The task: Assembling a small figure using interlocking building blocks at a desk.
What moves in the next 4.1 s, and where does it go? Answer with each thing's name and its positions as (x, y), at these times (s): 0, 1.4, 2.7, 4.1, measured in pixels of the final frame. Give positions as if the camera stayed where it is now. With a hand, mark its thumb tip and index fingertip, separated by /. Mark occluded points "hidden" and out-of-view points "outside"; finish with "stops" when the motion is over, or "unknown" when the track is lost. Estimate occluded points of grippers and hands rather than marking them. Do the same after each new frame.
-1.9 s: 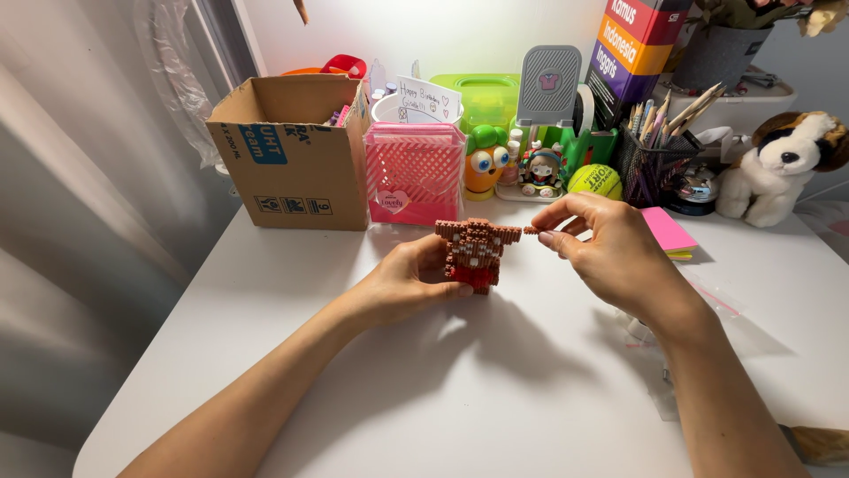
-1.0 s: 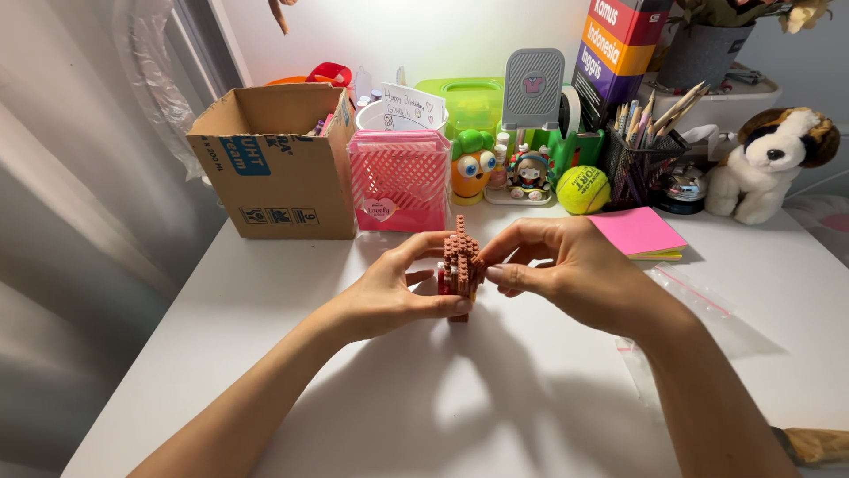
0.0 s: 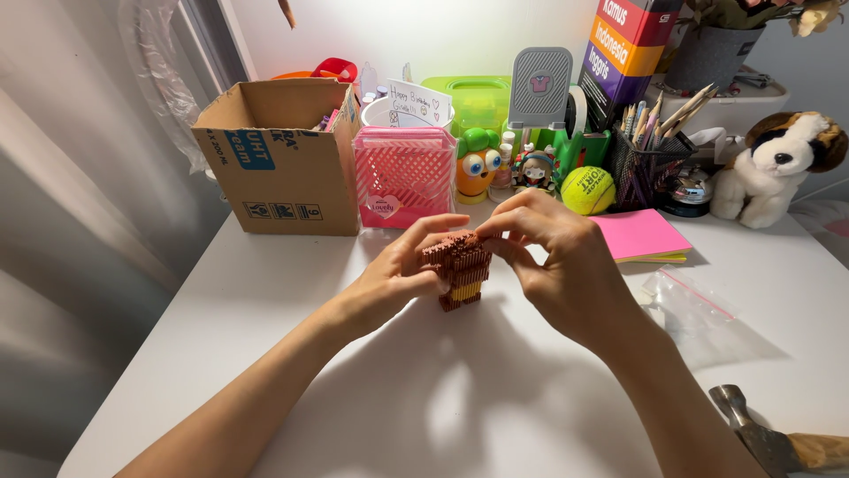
left hand: (447, 283)/(466, 222) (464, 272)/(480, 227) (468, 269)/(484, 226) (473, 276)/(489, 235)
right hand: (497, 247)/(483, 231) (488, 251)/(480, 237) (487, 255)/(479, 249) (500, 240)/(494, 231)

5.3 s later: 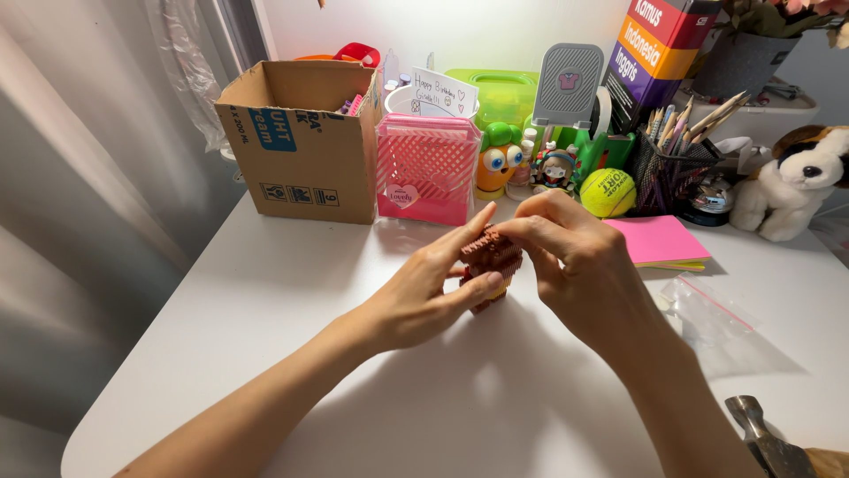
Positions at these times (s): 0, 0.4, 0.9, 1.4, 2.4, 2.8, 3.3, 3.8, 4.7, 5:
brown and red building-block figure: (490, 267) (495, 262) (495, 262) (501, 261) (510, 263) stops
left hand: (497, 279)/(493, 204) (514, 291)/(505, 212) (509, 294)/(511, 218) (524, 300)/(496, 231) (535, 309)/(499, 235) (536, 311)/(501, 237) (534, 312)/(500, 238) (536, 312)/(505, 241) (534, 306)/(496, 232) (536, 305)/(495, 238)
right hand: (523, 237)/(505, 225) (516, 263)/(512, 238) (512, 265)/(510, 239) (523, 251)/(522, 229) (544, 253)/(533, 230) (549, 256)/(534, 234) (549, 259)/(533, 238) (543, 257)/(525, 236) (536, 258)/(521, 240) (536, 252)/(523, 233)

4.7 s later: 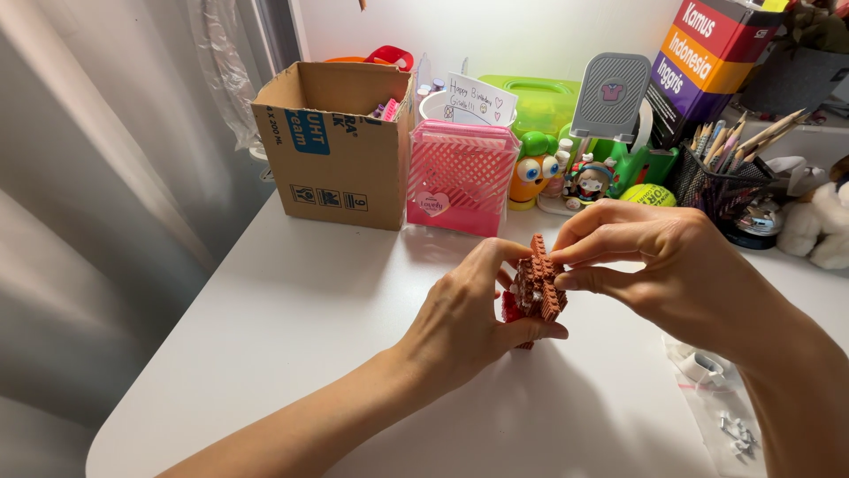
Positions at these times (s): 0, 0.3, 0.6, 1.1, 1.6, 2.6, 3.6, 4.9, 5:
tiny brown building block: hidden hidden hidden hidden hidden (555, 268) (565, 264) (580, 254) (580, 249)
left hand: (560, 336)/(526, 258) (562, 335)/(525, 263) (558, 333)/(523, 264) (559, 335)/(521, 267) (559, 336)/(521, 273) (561, 332)/(521, 270) (564, 337)/(528, 265) (521, 301)/(518, 259) (520, 296)/(512, 262)
right hand: (566, 288)/(552, 268) (567, 281)/(554, 261) (569, 279)/(554, 254) (573, 282)/(559, 262) (573, 287)/(557, 263) (582, 285)/(559, 260) (581, 282)/(567, 259) (606, 268)/(590, 251) (603, 264)/(590, 248)

